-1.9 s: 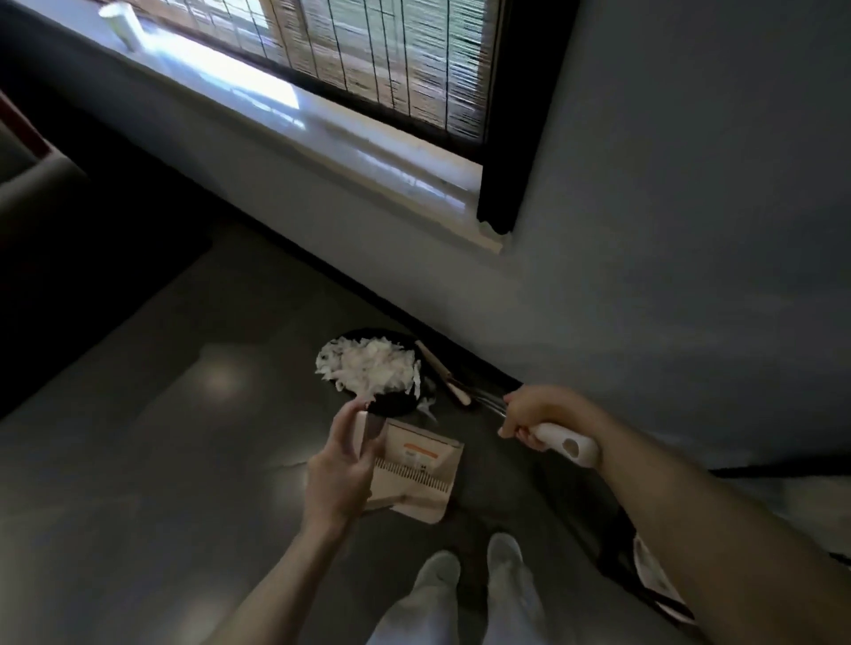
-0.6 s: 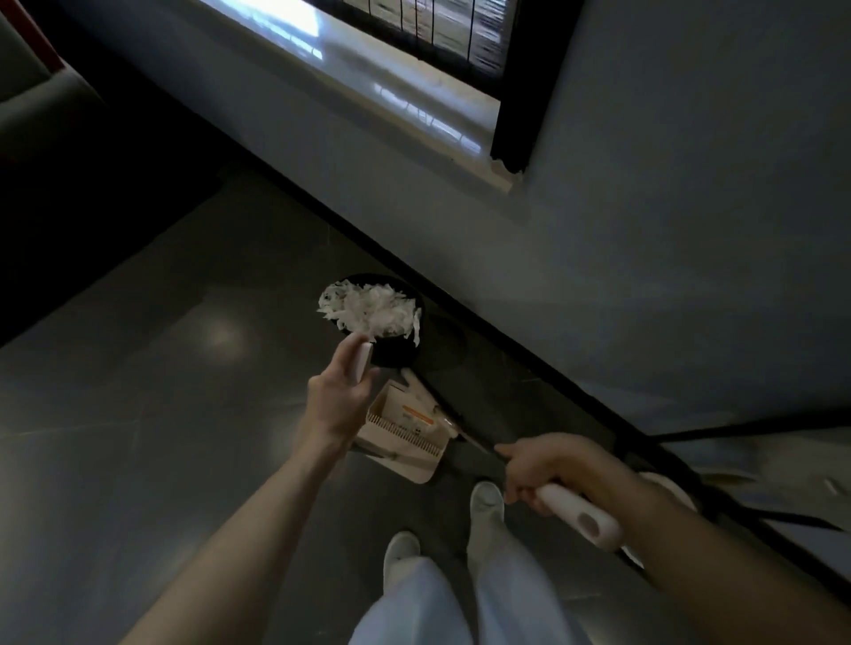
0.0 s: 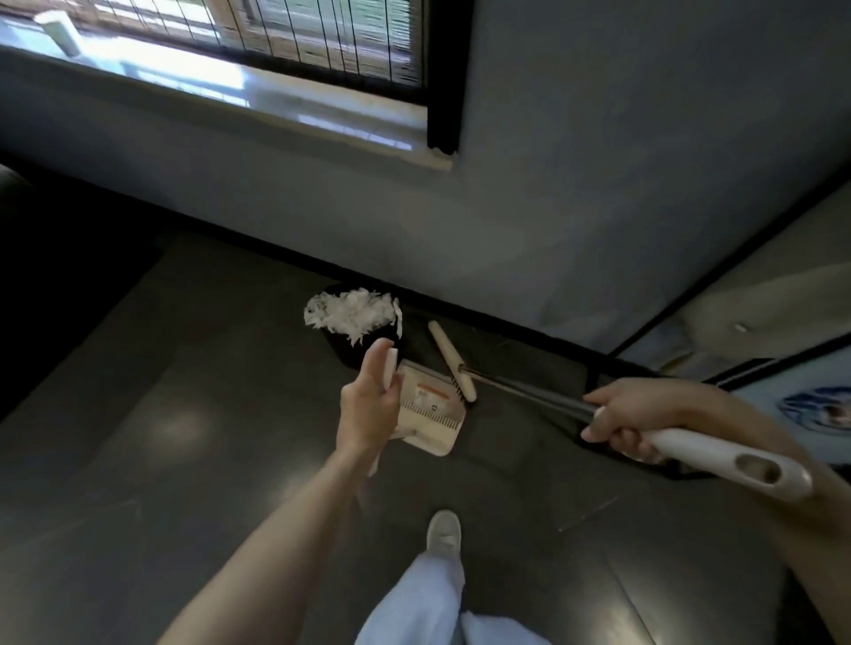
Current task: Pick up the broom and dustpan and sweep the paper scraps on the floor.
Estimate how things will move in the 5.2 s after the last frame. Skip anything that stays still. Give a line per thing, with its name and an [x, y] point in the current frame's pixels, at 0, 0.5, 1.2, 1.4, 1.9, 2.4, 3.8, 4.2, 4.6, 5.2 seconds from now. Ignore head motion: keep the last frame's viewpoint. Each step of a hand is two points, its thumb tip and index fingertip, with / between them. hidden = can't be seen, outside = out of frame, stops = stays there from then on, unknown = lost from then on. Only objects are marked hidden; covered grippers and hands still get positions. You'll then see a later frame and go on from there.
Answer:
broom with metal pole and white grip: [539, 396] [514, 541] [148, 624] [44, 535] outside [29, 503] [46, 538] [64, 547] [35, 539] [23, 577]
beige long-handled dustpan: [425, 410] [369, 530] [20, 524] outside outside [2, 291] outside [78, 323] outside [86, 322]
left hand: [400, 371]/[397, 344] [316, 460]/[313, 434] outside outside outside outside outside outside/[6, 424] outside outside
right hand: [590, 440]/[578, 403] outside/[570, 542] outside/[191, 628] outside/[118, 539] outside/[4, 639] outside/[32, 598] outside/[60, 595] outside/[78, 589] outside/[55, 584] outside/[37, 623]

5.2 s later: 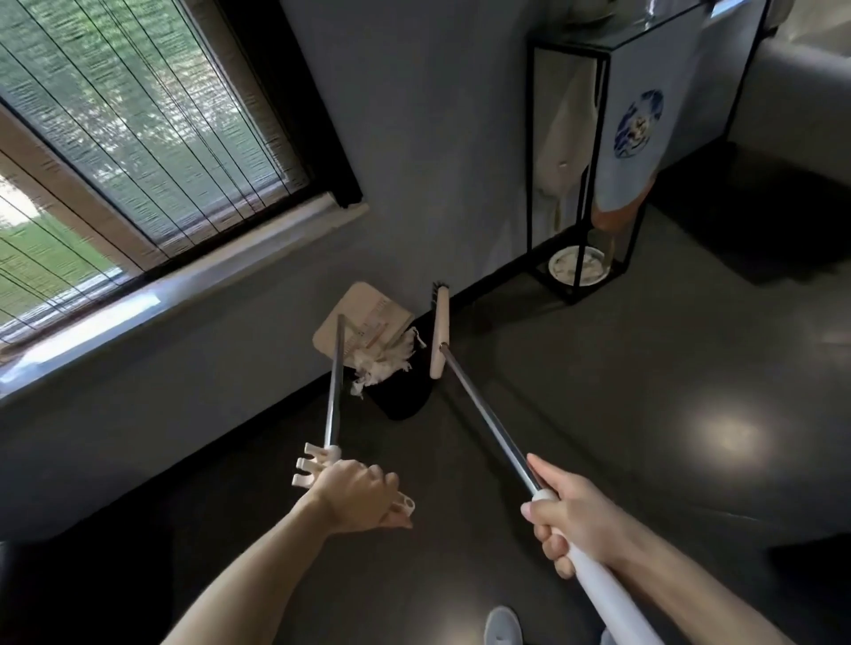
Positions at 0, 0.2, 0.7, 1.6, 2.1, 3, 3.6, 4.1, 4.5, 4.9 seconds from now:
broom with metal pole and white grip: [495, 426] [493, 421] [482, 400] [410, 437] [293, 439] [301, 417] [287, 443] [310, 433] [289, 446] [270, 453]
beige long-handled dustpan: [360, 326] [356, 312] [315, 307] [258, 495] [241, 485] [225, 421] [206, 432] [206, 432] [202, 437] [201, 441]
left hand: [405, 547]/[367, 506] [380, 532]/[343, 489] [370, 459]/[312, 454] [235, 495]/[222, 537] [173, 454]/[201, 491] [207, 405]/[191, 376] [196, 402]/[189, 372] stops
right hand: [523, 514]/[524, 450] [521, 512]/[521, 446] [510, 485]/[507, 417] [458, 509]/[440, 440] [328, 480]/[323, 438] [317, 431]/[318, 415] [294, 468]/[306, 443] [316, 462]/[331, 437] [301, 467]/[308, 444] [281, 483]/[291, 455]

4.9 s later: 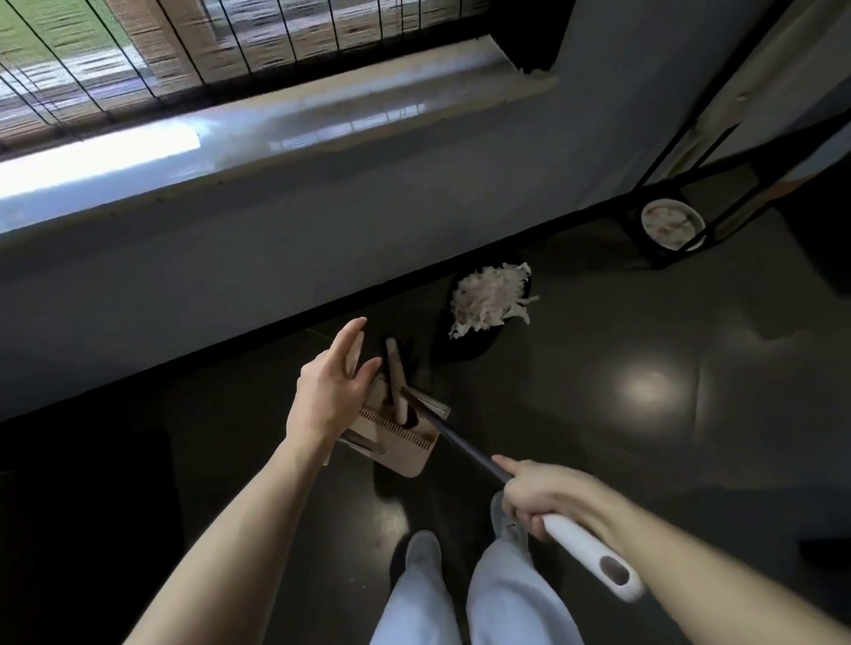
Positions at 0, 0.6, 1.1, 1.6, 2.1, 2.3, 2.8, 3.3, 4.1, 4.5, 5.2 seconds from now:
broom with metal pole and white grip: [465, 447] [594, 458] [751, 530] [771, 507] outside outside outside outside outside outside outside
beige long-handled dustpan: [396, 431] [430, 480] [505, 536] [586, 534] [764, 587] outside outside [762, 419] [775, 376] [710, 358] [782, 315]
left hand: [375, 358]/[359, 314] [405, 413]/[387, 375] [437, 458]/[424, 433] [516, 461]/[501, 415] [773, 498]/outside outside outside [798, 617]/[758, 498] outside/[709, 567] outside/[629, 602] outside/[593, 625]
right hand: [519, 508]/[489, 451] [697, 552]/[616, 466] outside/[772, 532] [849, 620]/[785, 505] outside outside outside outside outside outside outside

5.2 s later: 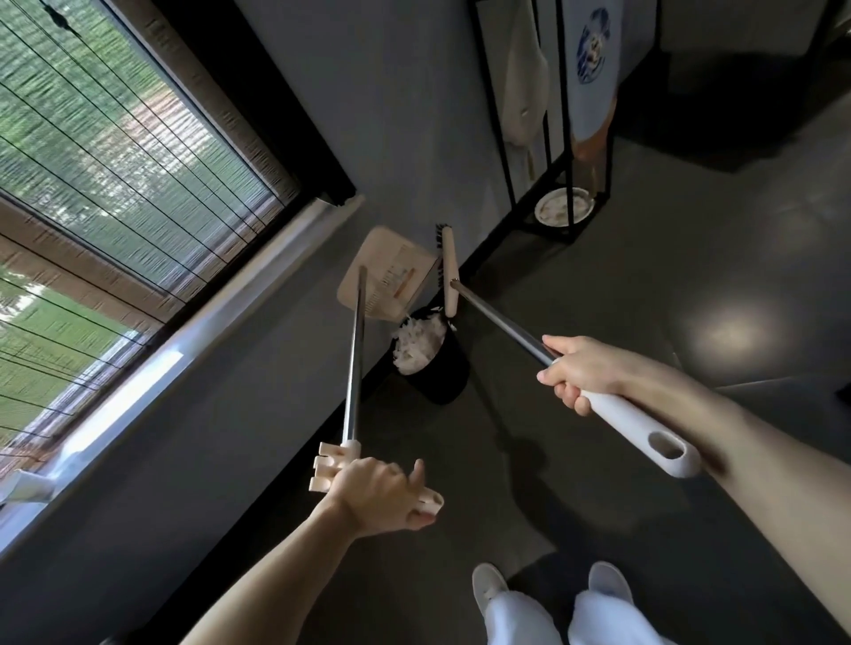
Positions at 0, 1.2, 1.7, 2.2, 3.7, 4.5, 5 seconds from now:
broom with metal pole and white grip: [516, 332] [490, 328] [502, 366] [460, 310] [415, 342] [452, 322] [452, 370]
beige long-handled dustpan: [386, 274] [352, 285] [390, 337] [298, 295] [315, 292] [348, 285] [353, 275]
left hand: [417, 545]/[396, 489] [411, 505]/[406, 433] [422, 520]/[428, 452] [240, 486]/[270, 425] [277, 435]/[330, 353] [309, 421]/[360, 353] [337, 368]/[326, 346]
right hand: [541, 377]/[540, 335] [515, 377]/[515, 328] [525, 409]/[524, 367] [482, 334]/[468, 305] [429, 375]/[431, 339] [467, 350]/[460, 318] [455, 409]/[462, 371]

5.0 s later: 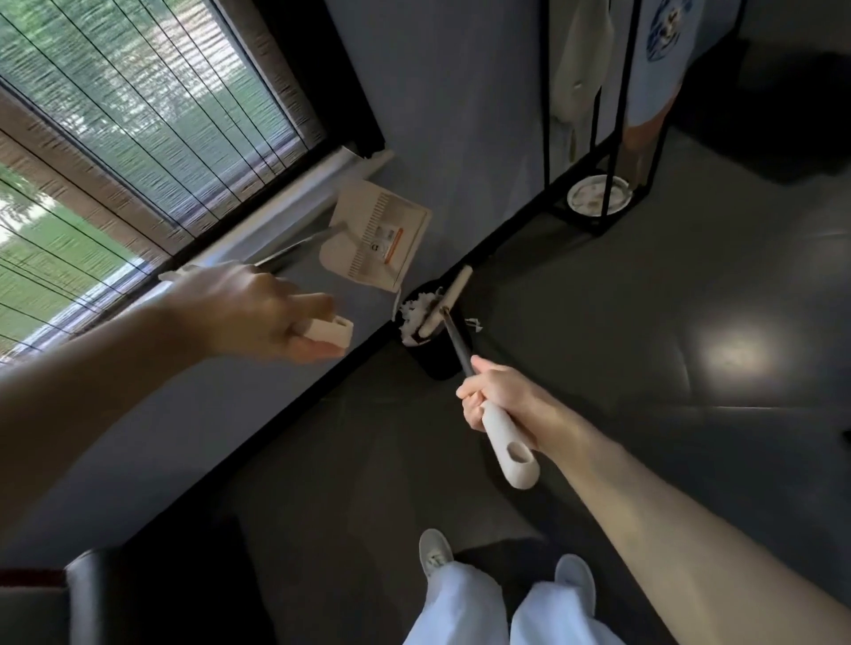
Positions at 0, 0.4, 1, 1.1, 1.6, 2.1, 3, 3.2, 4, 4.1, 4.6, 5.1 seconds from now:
broom with metal pole and white grip: [461, 352] [505, 315] [577, 343] [569, 351] [532, 354] [522, 279] [514, 306] [510, 312] [517, 374] [490, 384] [483, 366] [502, 375]
beige long-handled dustpan: [375, 237] [380, 245] [474, 375] [493, 402] [452, 402] [433, 341] [408, 347] [401, 356] [393, 384] [392, 383] [388, 385] [393, 397]
thin white paper strip: [396, 305] [442, 317] [516, 338] [522, 353] [546, 417] [515, 419] stops
left hand: [344, 338]/[334, 309] [331, 345]/[329, 300] [348, 237]/[346, 291] [365, 274]/[358, 327] [404, 339]/[407, 382] [396, 290]/[405, 317] [354, 308]/[364, 335] [351, 318]/[361, 347] [350, 329]/[353, 366] [353, 328]/[356, 365] [353, 332]/[358, 367] [352, 344]/[354, 382]
right hand: [459, 395]/[471, 354] [522, 364]/[523, 317] [591, 382]/[588, 341] [583, 393]/[582, 354] [556, 387]/[557, 376] [537, 300]/[537, 294] [551, 324]/[546, 305] [541, 343]/[538, 318] [538, 417]/[544, 387] [500, 418]/[511, 389] [507, 387]/[508, 369] [532, 399]/[532, 375]

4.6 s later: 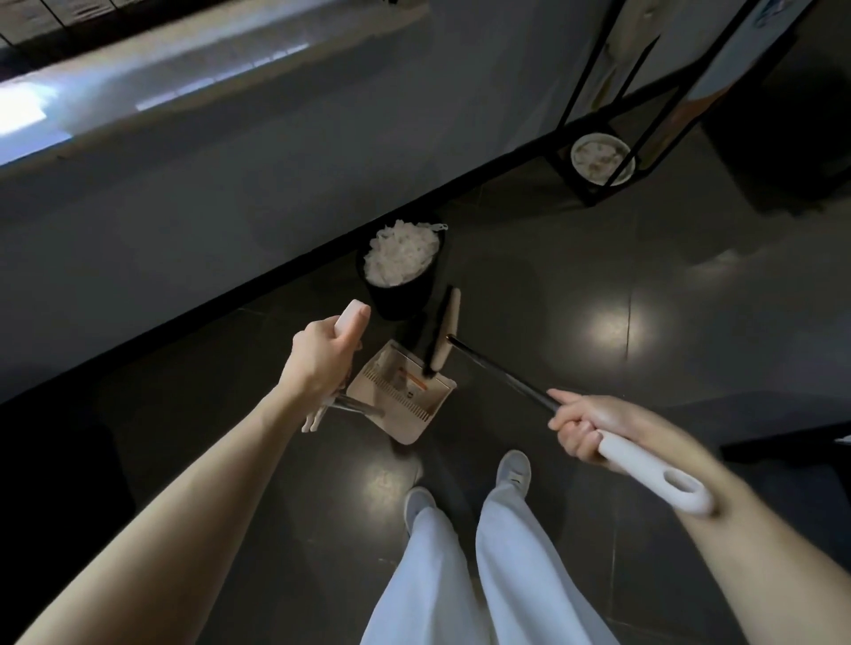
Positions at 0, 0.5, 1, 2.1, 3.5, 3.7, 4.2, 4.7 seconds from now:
broom with metal pole and white grip: [516, 382] [537, 399] [591, 422] [670, 414] [670, 510] [681, 503] [657, 471] [568, 443]
beige long-handled dustpan: [400, 392] [406, 411] [453, 586] [527, 312] [491, 309] [506, 305] [489, 627] [468, 515]
left hand: [363, 306]/[356, 352] [361, 326]/[349, 375] [367, 494]/[342, 431] [559, 527]/[560, 438] [515, 616]/[493, 518] outside/[505, 537] outside [395, 455]/[406, 442]
right hand: [553, 427]/[541, 390] [579, 448]/[569, 405] [610, 466]/[611, 426] [696, 474]/[683, 425] [705, 562]/[667, 497] [723, 558]/[676, 489] [690, 540]/[667, 472] [594, 514]/[588, 458]

